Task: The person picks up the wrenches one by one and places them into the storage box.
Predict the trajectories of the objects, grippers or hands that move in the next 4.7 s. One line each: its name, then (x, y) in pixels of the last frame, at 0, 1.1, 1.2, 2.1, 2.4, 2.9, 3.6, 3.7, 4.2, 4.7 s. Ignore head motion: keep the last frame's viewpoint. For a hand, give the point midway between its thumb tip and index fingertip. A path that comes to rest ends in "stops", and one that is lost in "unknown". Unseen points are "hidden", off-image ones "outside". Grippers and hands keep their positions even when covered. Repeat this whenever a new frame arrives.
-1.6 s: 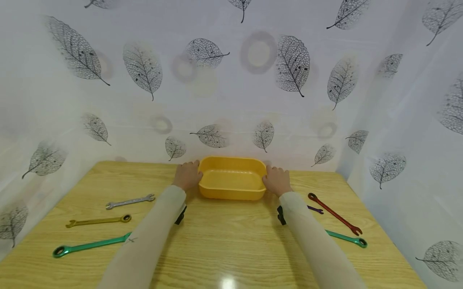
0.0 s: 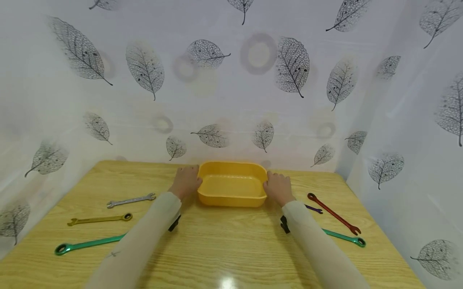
yellow plastic storage box: (232, 185) (232, 191) (232, 192) (231, 198) (230, 199) (230, 203) (230, 208) (230, 209) (230, 213) (230, 215)
left hand: (198, 174) (196, 181) (195, 182) (194, 188) (193, 191) (192, 192) (190, 198) (190, 199) (189, 202) (188, 204)
right hand: (267, 180) (268, 186) (268, 186) (269, 192) (269, 194) (269, 198) (270, 202) (270, 203) (271, 208) (272, 211)

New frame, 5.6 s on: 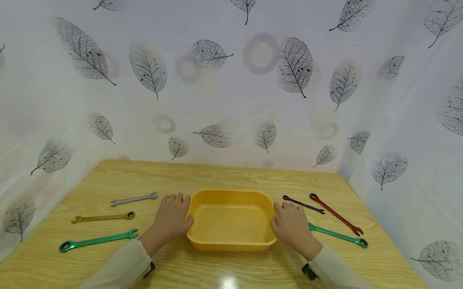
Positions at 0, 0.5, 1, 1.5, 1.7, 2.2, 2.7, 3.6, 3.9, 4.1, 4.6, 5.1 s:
left hand: (188, 209) (188, 213) (190, 204) (207, 189) (205, 190) (201, 193) stops
right hand: (275, 215) (276, 219) (276, 220) (275, 220) (276, 220) (276, 221) (284, 224) (312, 224) (316, 225) (319, 228) (326, 235) (326, 236)

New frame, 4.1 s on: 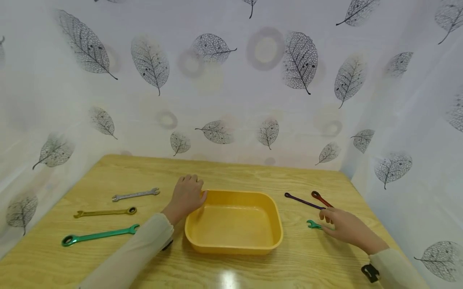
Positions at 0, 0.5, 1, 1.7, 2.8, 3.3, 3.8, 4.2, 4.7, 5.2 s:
right hand: (321, 227) (327, 233) (328, 235) (328, 232) (332, 233) (335, 233) (336, 233) (337, 233) stops

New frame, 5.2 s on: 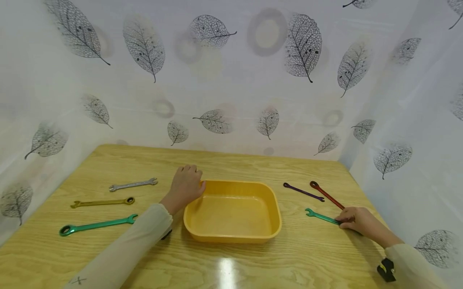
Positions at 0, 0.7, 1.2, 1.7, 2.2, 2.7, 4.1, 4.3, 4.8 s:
green combination wrench: (336, 222) (338, 222) (338, 220) (338, 215) (340, 204) (332, 192) (267, 180) (259, 182) (245, 187)
right hand: (338, 224) (339, 225) (340, 223) (340, 218) (342, 208) (335, 197) (272, 184) (264, 185) (247, 189)

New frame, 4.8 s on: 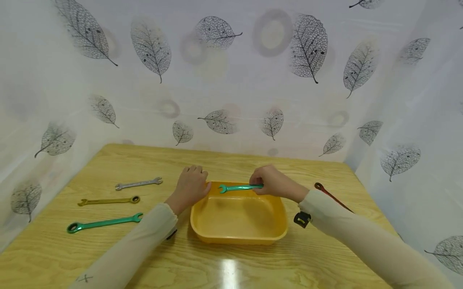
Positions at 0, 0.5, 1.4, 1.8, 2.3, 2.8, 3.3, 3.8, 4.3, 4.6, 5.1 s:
green combination wrench: (249, 187) (238, 191) (232, 194) (233, 195) (234, 196) (234, 197) (234, 199) stops
right hand: (251, 190) (241, 194) (235, 197) stops

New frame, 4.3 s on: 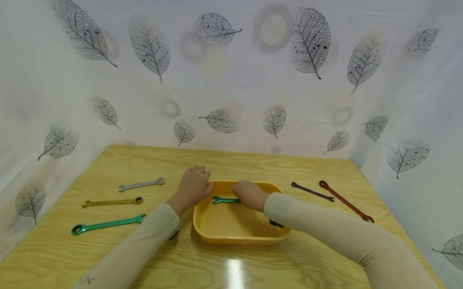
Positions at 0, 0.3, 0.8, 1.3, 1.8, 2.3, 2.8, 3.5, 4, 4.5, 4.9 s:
right hand: (238, 197) (238, 198) (240, 198) (243, 200) (238, 199) (239, 196) (248, 188) (279, 179) (298, 175) (309, 176) (315, 179)

